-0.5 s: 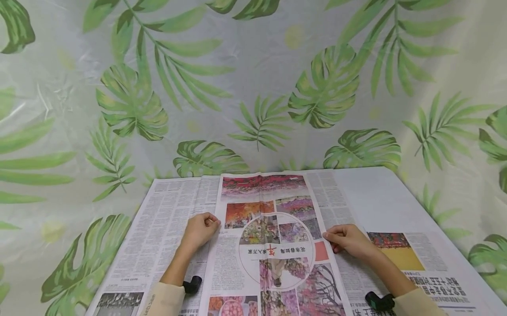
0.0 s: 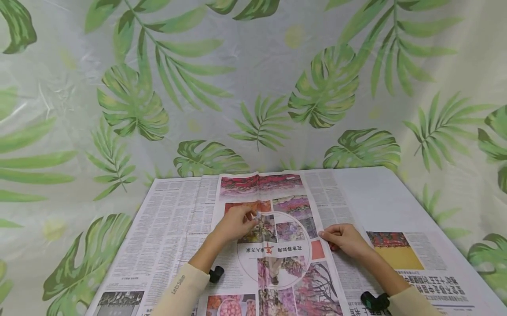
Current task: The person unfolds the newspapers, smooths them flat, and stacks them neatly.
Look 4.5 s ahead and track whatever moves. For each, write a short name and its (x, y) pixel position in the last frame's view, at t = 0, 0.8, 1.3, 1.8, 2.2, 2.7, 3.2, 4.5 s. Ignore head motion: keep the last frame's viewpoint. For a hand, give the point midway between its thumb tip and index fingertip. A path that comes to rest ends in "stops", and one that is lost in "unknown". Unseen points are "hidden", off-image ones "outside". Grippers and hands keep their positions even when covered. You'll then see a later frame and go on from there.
left hand: (261, 218) (309, 225) (314, 232) (316, 230) (311, 226) (304, 219) (293, 208) (253, 196)
right hand: (322, 234) (319, 235) (318, 236) (319, 236) (319, 234) (320, 232) (321, 232) (337, 231)

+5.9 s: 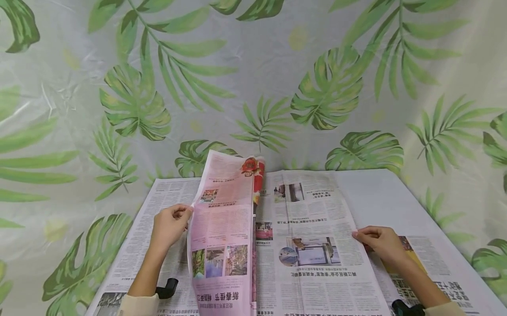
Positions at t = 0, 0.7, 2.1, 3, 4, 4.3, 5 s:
large newspaper with colorful pink pages: (269, 244) (257, 244) (242, 243) stops
left hand: (196, 209) (170, 221) (136, 234) (131, 252) stops
right hand: (354, 232) (363, 235) (361, 237) stops

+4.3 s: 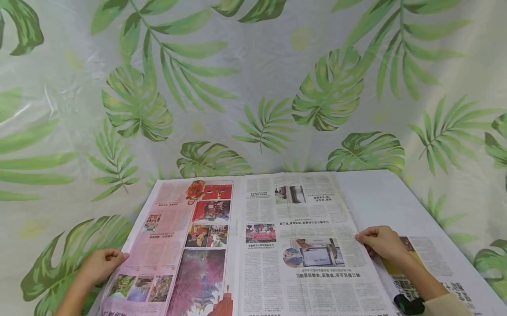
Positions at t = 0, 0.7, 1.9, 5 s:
left hand: (133, 254) (132, 254) (130, 249) (177, 243)
right hand: (359, 236) (359, 237) (383, 241) unknown

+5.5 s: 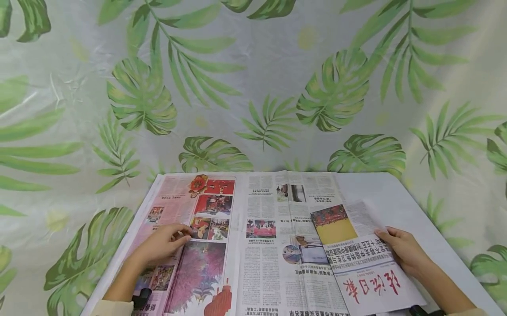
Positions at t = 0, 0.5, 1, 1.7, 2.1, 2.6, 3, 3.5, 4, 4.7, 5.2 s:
small folded newspaper with red masthead: (360, 251) (341, 244) (320, 238) (294, 234) (289, 235) (285, 237) (280, 236) (274, 236) (271, 239) stops
left hand: (197, 234) (215, 226) (232, 221) (255, 223) (261, 224) (260, 221) (255, 219) (248, 220) (249, 225) (276, 221) (297, 221)
right hand: (375, 229) (362, 223) (339, 217) (312, 216) (308, 217) (307, 220) (309, 223) (303, 224) (302, 231) (302, 234) (302, 235)

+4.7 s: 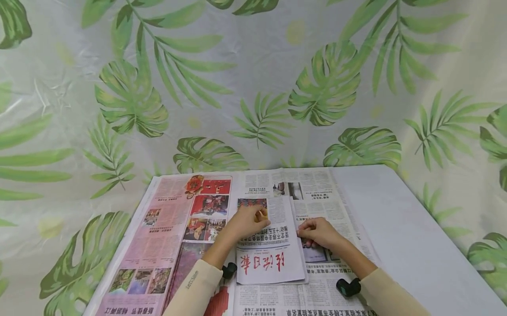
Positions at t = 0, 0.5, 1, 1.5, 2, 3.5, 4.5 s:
small folded newspaper with red masthead: (269, 238) (268, 239) (268, 241) (267, 241) (268, 242) (263, 241) (262, 246)
left hand: (272, 218) (293, 218) (298, 224) (291, 223) (284, 219) (233, 212) (214, 220)
right hand: (299, 231) (299, 232) (298, 233) (298, 233) (298, 238) (312, 240) (325, 245)

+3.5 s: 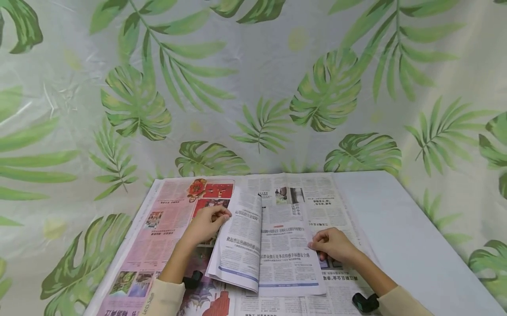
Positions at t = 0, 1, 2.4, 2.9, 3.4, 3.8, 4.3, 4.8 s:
left hand: (234, 215) (215, 223) (209, 239) (211, 243) (213, 248) (212, 245) (212, 246) (212, 283)
right hand: (312, 245) (326, 250) (328, 248) (329, 251) (328, 248) (328, 255) stops

